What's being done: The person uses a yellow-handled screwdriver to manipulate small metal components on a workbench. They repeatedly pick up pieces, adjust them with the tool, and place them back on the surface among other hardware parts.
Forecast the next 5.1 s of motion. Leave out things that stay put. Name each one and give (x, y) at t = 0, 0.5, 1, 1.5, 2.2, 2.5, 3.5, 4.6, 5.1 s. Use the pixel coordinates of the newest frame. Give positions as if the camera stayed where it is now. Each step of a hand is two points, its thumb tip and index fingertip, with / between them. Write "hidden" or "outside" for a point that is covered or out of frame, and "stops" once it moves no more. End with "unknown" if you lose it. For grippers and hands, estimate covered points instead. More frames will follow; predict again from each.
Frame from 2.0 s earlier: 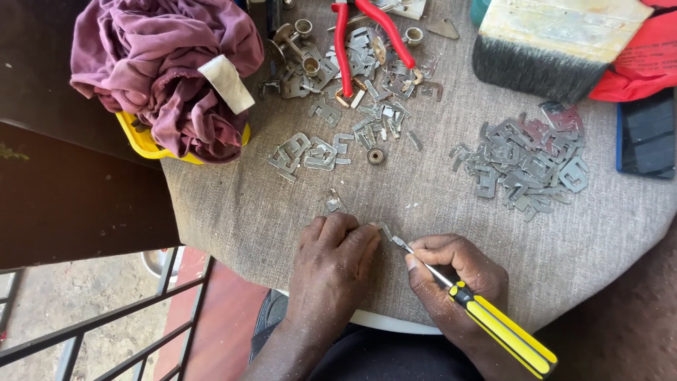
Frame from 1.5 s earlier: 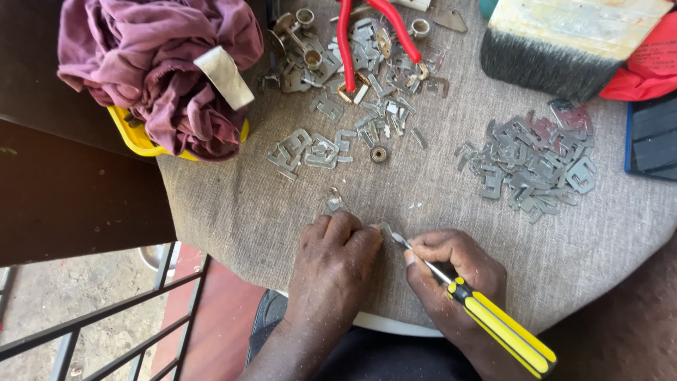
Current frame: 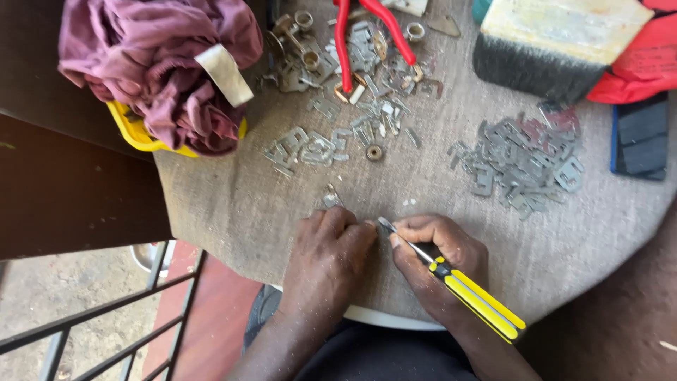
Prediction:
yellow-handled screwdriver: (451, 278) (516, 285) (526, 286) (541, 285) (533, 279) (520, 283) (513, 262) (493, 242) (472, 274)
flat E-shaped metal plate: (379, 228) (370, 232) (384, 237) hidden hidden hidden (364, 226) (391, 231) hidden
left hand: (373, 233)/(370, 237) (345, 231)/(358, 203) (373, 240)/(367, 248) (416, 289)/(374, 226) (399, 273)/(387, 228) (374, 270)/(374, 265) (356, 209)/(373, 230) (392, 242)/(402, 240) (386, 243)/(403, 234)
right hand: (396, 238)/(400, 237) (450, 234)/(461, 233) (464, 236)/(472, 234) (475, 238)/(481, 241) (467, 233)/(473, 234) (459, 238)/(462, 235) (452, 231)/(441, 235) (440, 230)/(408, 212) (480, 290)/(466, 260)

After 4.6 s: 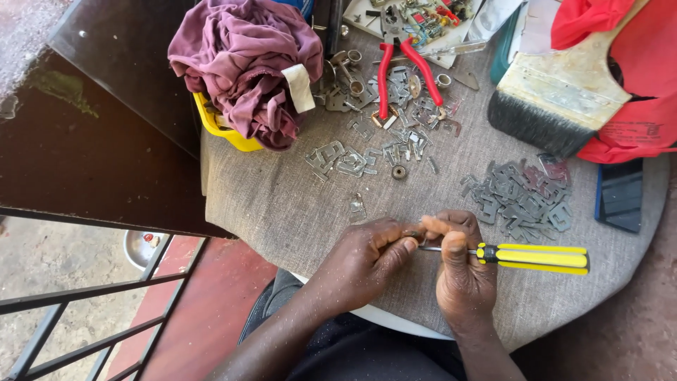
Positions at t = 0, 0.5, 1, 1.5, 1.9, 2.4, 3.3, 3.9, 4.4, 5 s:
yellow-handled screwdriver: (497, 254) (476, 283) (461, 294) (466, 311) (462, 293) (456, 289) (459, 286) (464, 285) (470, 284) (458, 277)
flat E-shaped metal plate: (414, 236) hidden hidden hidden hidden hidden hidden hidden (366, 206) (361, 218)
left hand: (415, 243)/(421, 246) (407, 247)/(421, 242) (383, 220)/(395, 207) (378, 219)/(391, 209) (376, 220)/(390, 213) (375, 222)/(389, 213) (403, 222)/(405, 226) unknown
right hand: (455, 239)/(426, 225) (483, 296)/(472, 272) (460, 315)/(468, 285) (467, 327)/(473, 301) (463, 309)/(468, 285) (455, 310)/(450, 293) (472, 300)/(465, 270) unknown

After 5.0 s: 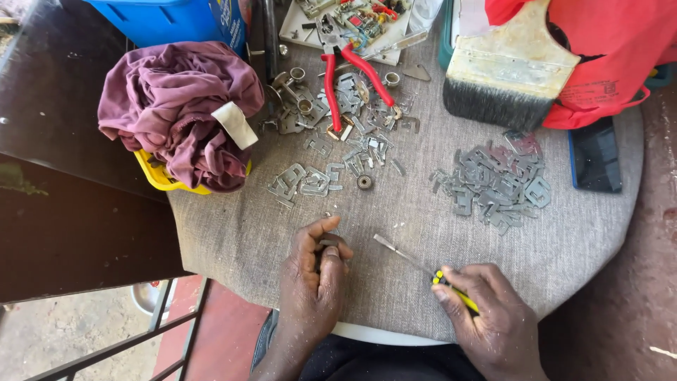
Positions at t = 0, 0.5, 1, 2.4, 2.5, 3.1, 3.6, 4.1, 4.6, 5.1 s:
yellow-handled screwdriver: (441, 280) (441, 278) (449, 317) (413, 261) (434, 267) (483, 261) (475, 270) (473, 271) (480, 266) (485, 270)
flat E-shaped metal plate: (328, 243) (334, 244) (342, 247) hidden hidden hidden hidden hidden hidden hidden
left hand: (332, 250)/(339, 220) (335, 254)/(341, 226) (346, 254)/(355, 240) (396, 251)/(408, 250) (411, 256)/(419, 257) (290, 215)/(291, 200) (332, 235)/(325, 227) (351, 192)/(341, 196) (365, 137)/(383, 137) (359, 141)/(362, 144)
right hand: (438, 293)/(443, 274) (436, 293)/(442, 278) (445, 319)/(452, 307) (440, 326)/(438, 258) (448, 322)/(443, 256) (481, 264)/(480, 253) (443, 271)/(456, 263) (443, 269)/(453, 265) (446, 265)/(458, 262) (444, 263)/(462, 261)

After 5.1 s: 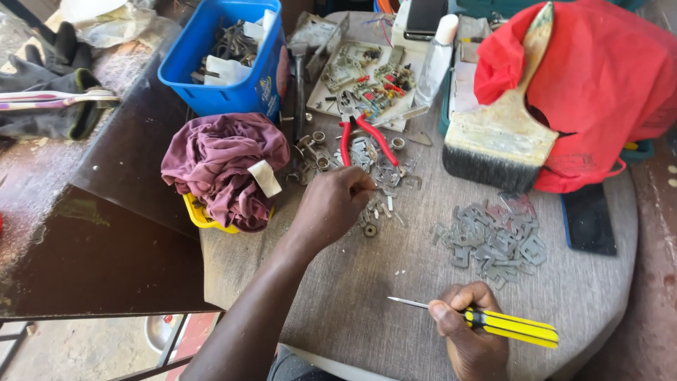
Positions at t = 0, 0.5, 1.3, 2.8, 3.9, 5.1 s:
yellow-handled screwdriver: (477, 317) (474, 347) (439, 362) (434, 349) (433, 371) (434, 369)
left hand: (365, 195)/(368, 197) (371, 296)/(375, 285) (367, 299)/(368, 296) (372, 298)/(368, 299) stops
right hand: (439, 308)/(457, 307) (425, 329)/(434, 323) (400, 324)/(405, 324) (401, 319)/(402, 318) (399, 334)/(402, 336) (402, 330)/(403, 331)

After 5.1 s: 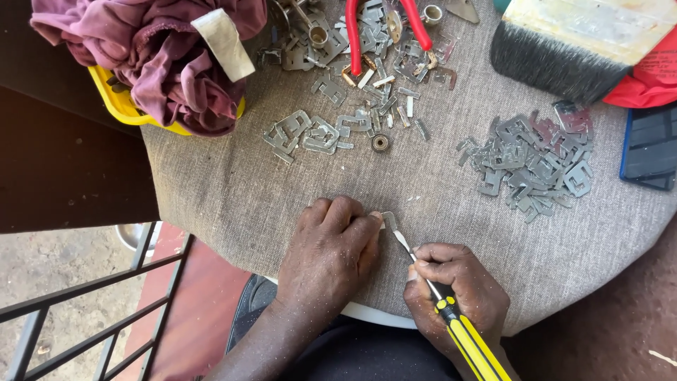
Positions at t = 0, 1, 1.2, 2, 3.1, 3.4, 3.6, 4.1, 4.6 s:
yellow-handled screwdriver: (453, 317) (447, 305) (444, 305) (444, 308) (457, 306) (452, 301) (449, 294) (449, 302) (454, 308)
notched metal plate with shiny tab: (387, 220) (396, 234) (395, 232) (396, 234) (395, 235) (395, 231) (394, 228) (397, 235) (396, 239)
left hand: (379, 226)/(372, 227) (392, 230)/(381, 231) (388, 227)/(379, 232) stops
right hand: (414, 268)/(418, 272) (414, 255)/(415, 253) (415, 254)/(413, 253) (414, 253)/(414, 256) (416, 255)/(415, 252) (414, 255)/(415, 252) stops

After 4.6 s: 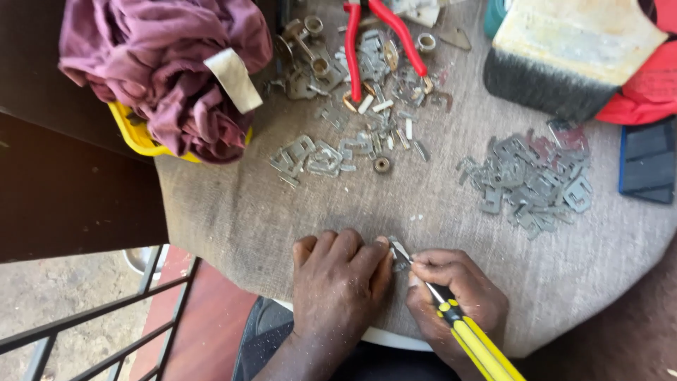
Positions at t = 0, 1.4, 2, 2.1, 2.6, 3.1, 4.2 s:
yellow-handled screwdriver: (457, 321) (478, 312) (471, 314) (471, 321) (452, 318) (455, 322) (443, 322)
notched metal plate with shiny tab: (398, 253) (389, 239) (384, 244) (383, 243) (385, 242) (387, 240) (385, 237)
left hand: (388, 242)/(380, 252) (381, 245)/(377, 248) (377, 245)/(375, 233) (380, 252)/(369, 241) (380, 253)/(371, 246) (380, 252)/(372, 246) (377, 248)/(367, 245)
right hand: (416, 273)/(416, 268) (428, 271)/(429, 271) (418, 272)/(420, 262) (415, 273)/(416, 270) (408, 271)/(406, 269) (413, 272)/(409, 272) (406, 273)/(401, 275)

